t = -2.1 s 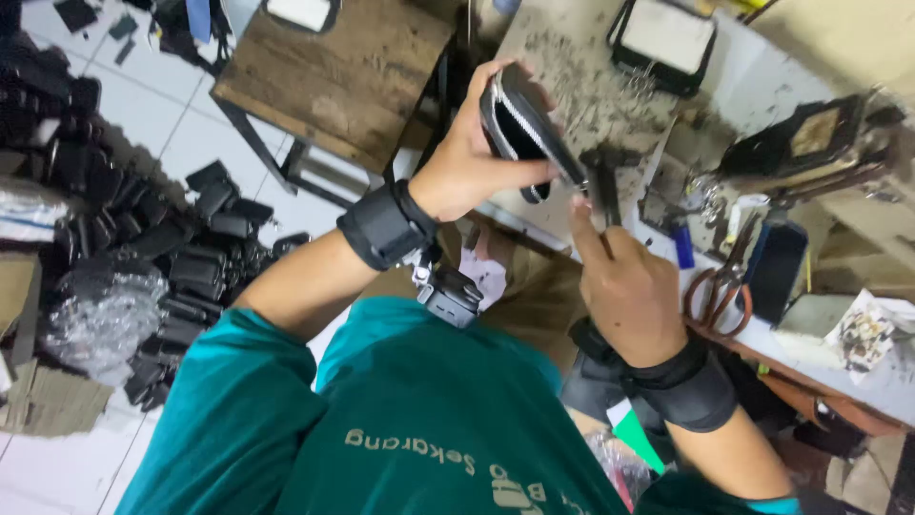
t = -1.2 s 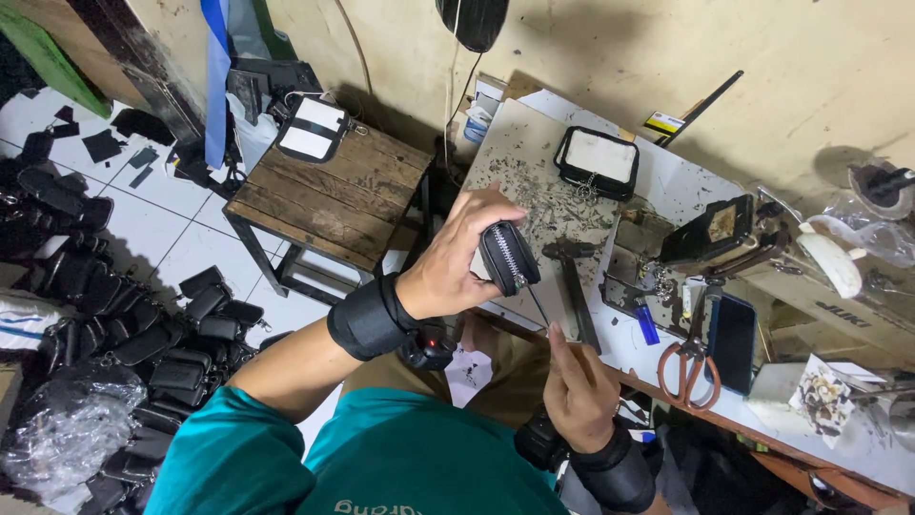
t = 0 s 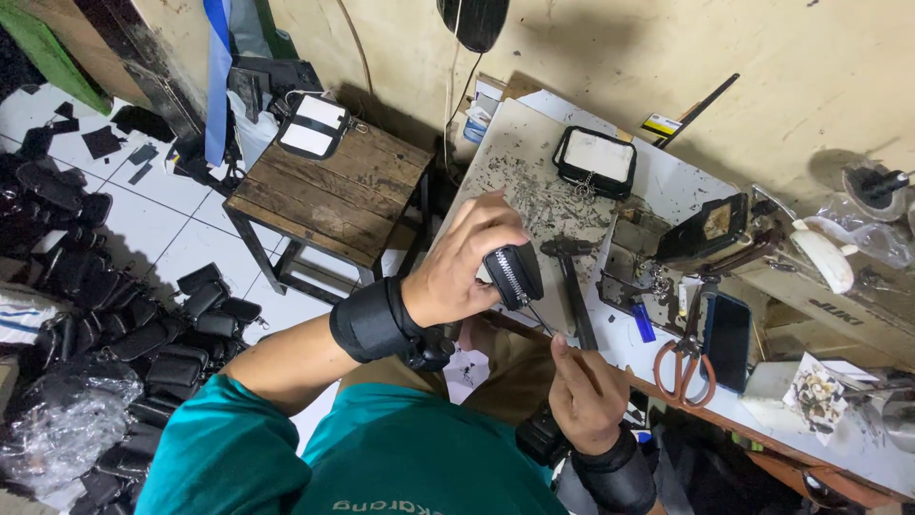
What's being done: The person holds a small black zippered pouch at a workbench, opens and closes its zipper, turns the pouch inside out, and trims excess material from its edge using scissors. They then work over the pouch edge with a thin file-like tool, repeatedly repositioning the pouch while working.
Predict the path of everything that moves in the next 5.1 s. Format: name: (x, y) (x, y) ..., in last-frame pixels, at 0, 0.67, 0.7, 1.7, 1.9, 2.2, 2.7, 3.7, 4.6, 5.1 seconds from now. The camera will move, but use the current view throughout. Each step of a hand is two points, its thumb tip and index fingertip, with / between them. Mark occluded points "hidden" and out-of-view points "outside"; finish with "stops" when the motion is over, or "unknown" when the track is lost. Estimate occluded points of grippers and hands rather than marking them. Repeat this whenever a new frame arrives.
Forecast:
black zippered pouch: (513, 273) (513, 266) (513, 265) (503, 258) (505, 257) (503, 256) (503, 258) (511, 268) (500, 258) (507, 262)
left hand: (493, 275)/(523, 237) (494, 271)/(520, 224) (493, 270)/(520, 223) (498, 268)/(502, 219) (491, 272)/(503, 217) (501, 267)/(501, 222) (503, 266)/(501, 221) (494, 276)/(513, 230) (491, 278)/(499, 218) (499, 281)/(505, 224)
right hand: (573, 353)/(559, 341) (568, 351)/(557, 337) (568, 352)/(557, 338) (566, 350)/(557, 334) (562, 353)/(557, 335) (567, 348)/(556, 331) (548, 353)/(549, 331) (577, 351)/(561, 338) stops

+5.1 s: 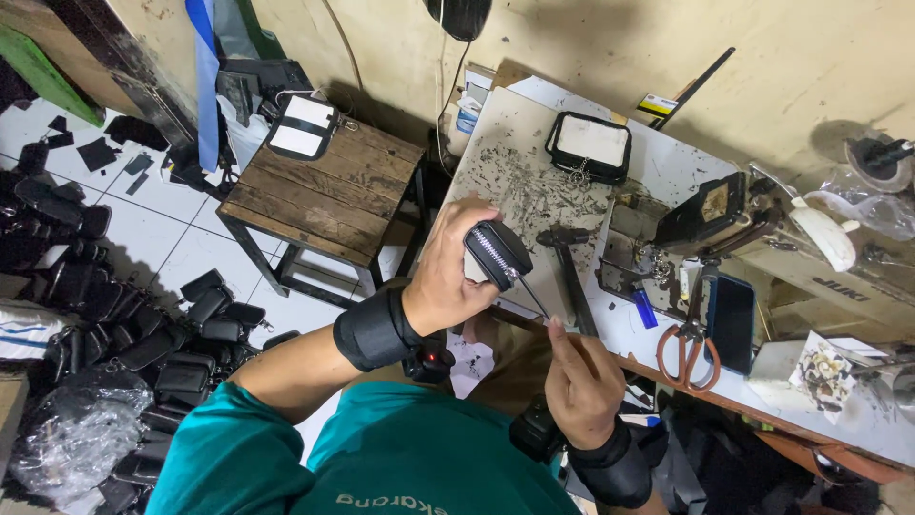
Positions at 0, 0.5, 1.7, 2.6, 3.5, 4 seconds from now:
black zippered pouch: (497, 253) (491, 251) (466, 220) (490, 273) (493, 275) (496, 289)
thin metal tool with red handle: (543, 310) (542, 311) (553, 302) (573, 309) (575, 310) (580, 307)
left hand: (491, 272)/(493, 214) (486, 265)/(484, 213) (494, 253)/(475, 186) (505, 328)/(522, 250) (487, 215)/(504, 213) (504, 312)/(529, 261)
right hand: (568, 340)/(557, 325) (569, 339)/(555, 323) (587, 352)/(585, 321) (610, 324)/(603, 318) (610, 326)/(604, 331) (616, 322)/(608, 335)

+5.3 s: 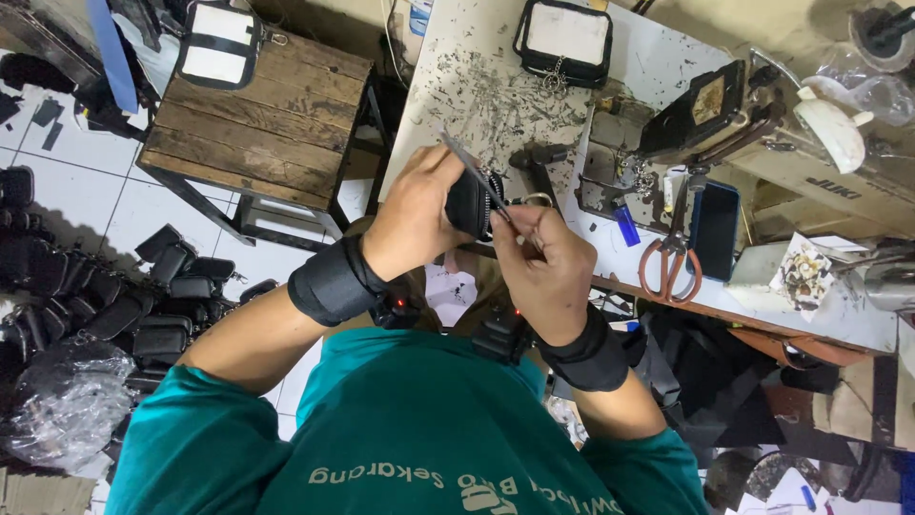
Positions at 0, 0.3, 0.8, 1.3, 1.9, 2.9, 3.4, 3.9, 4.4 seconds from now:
black zippered pouch: (475, 203) (473, 207) (473, 204) (454, 212) (459, 220) (452, 208) (454, 216) (450, 218) (433, 196)
thin metal tool with red handle: (489, 192) (471, 223) (557, 206) (557, 226) (555, 234) (535, 260) (535, 251) (536, 269) (625, 201)
left hand: (466, 234)/(477, 167) (480, 246)/(475, 188) (481, 243)/(485, 166) (477, 244)/(481, 168) (481, 263)/(491, 191) (480, 255)/(476, 203) (477, 276)/(483, 186) (481, 265)/(482, 211) (470, 221)/(462, 157)
right hand: (499, 219)/(508, 209) (515, 223)/(513, 194) (501, 226)/(518, 232) (604, 257)/(587, 236) (590, 247)/(584, 261) (572, 269)/(589, 273) (572, 256)/(585, 269) (569, 276)/(586, 280) (631, 244)/(629, 234)

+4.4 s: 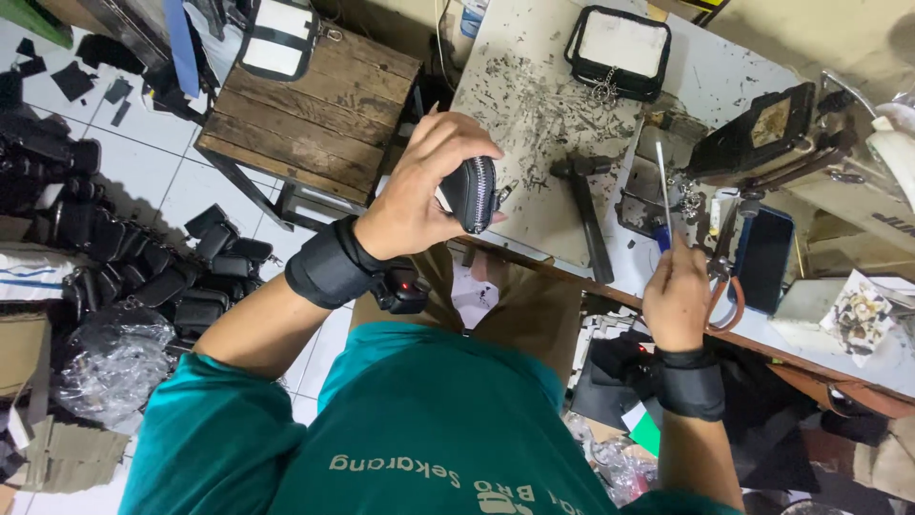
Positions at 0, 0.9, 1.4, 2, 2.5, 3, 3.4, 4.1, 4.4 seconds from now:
black zippered pouch: (470, 193) (506, 213) (518, 226) (519, 193) (515, 195) (531, 205) (529, 211) (523, 200) (523, 195)
thin metal tool with red handle: (666, 212) (629, 222) stops
left hand: (505, 221)/(503, 156) (531, 225)/(543, 164) (541, 247)/(550, 186) (509, 262)/(525, 97) (513, 244)/(526, 131) (536, 260)/(549, 156) (530, 258)/(545, 169) (518, 251)/(529, 138) (529, 262)/(507, 123)
right hand: (668, 258)/(666, 247) (562, 270)/(609, 210) (496, 261)/(535, 204) (515, 258)/(551, 213) (531, 241)/(543, 220) (570, 217)/(563, 204) (561, 218)/(555, 208) (561, 238)/(552, 231) (569, 243)/(559, 231)

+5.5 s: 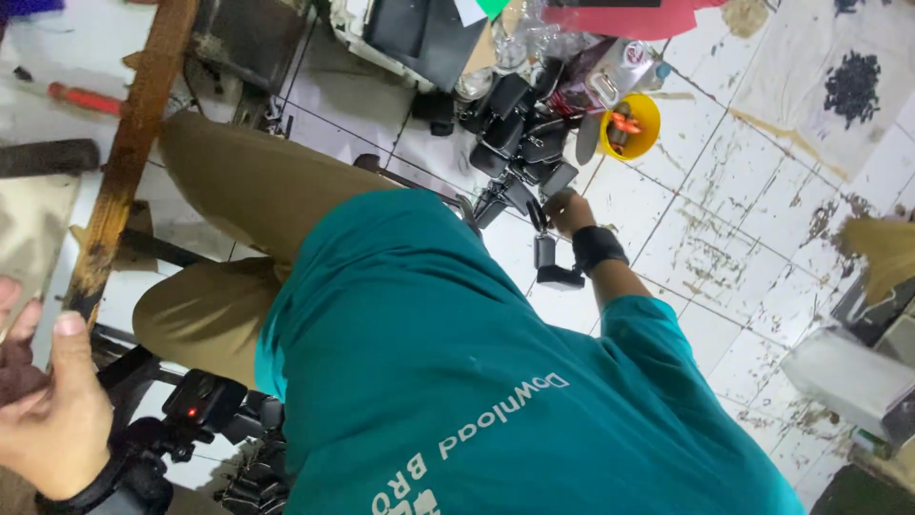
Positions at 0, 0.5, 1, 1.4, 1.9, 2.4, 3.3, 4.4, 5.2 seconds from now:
black zippered pouch: (540, 215) (549, 188) (515, 148) hidden hidden hidden hidden hidden hidden
dark hammer: (29, 159) (29, 159) (29, 159) (29, 159) (29, 159) (96, 74) (67, 45) (27, 63) (27, 63)
left hand: (61, 316)/(11, 304) (15, 321)/outside unknown
right hand: (556, 209)/(544, 208) (557, 202)/(552, 210) (519, 149)/(518, 147) (514, 130)/(511, 124) (288, 150)/(279, 146) (264, 76)/(242, 72) (188, 36)/outside (188, 115)/(135, 94) (219, 108)/(173, 81)

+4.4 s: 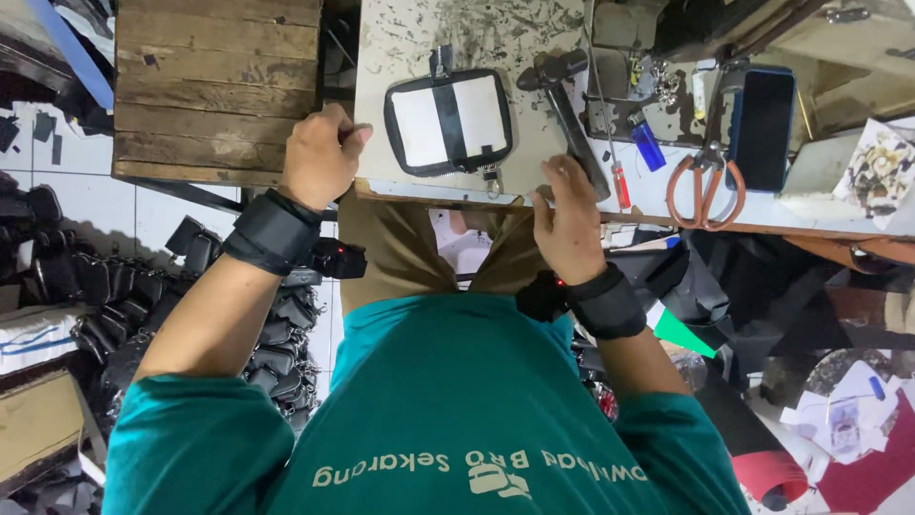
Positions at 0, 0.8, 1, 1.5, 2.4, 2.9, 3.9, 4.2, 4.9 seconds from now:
inside-out white pouch with black center strip: (449, 123) (449, 123) (455, 148) (429, 145) (421, 124) (421, 118) (426, 135) (426, 135) (431, 126)
left hand: (363, 133)/(348, 131) (378, 163)/(351, 184) (424, 190)/(419, 167) (442, 195)/(437, 191) (433, 169)/(433, 166) (434, 166)/(431, 165) (441, 202)/(443, 176) (425, 179)/(437, 170) (437, 88)/(433, 78)
right hand: (537, 188)/(545, 162) (544, 203)/(555, 179) (511, 204)/(516, 178) (462, 196)/(465, 190) (461, 173)/(465, 175) (460, 171)/(468, 173) (468, 189)/(455, 182) (465, 182)/(456, 179) (460, 95)/(465, 93)

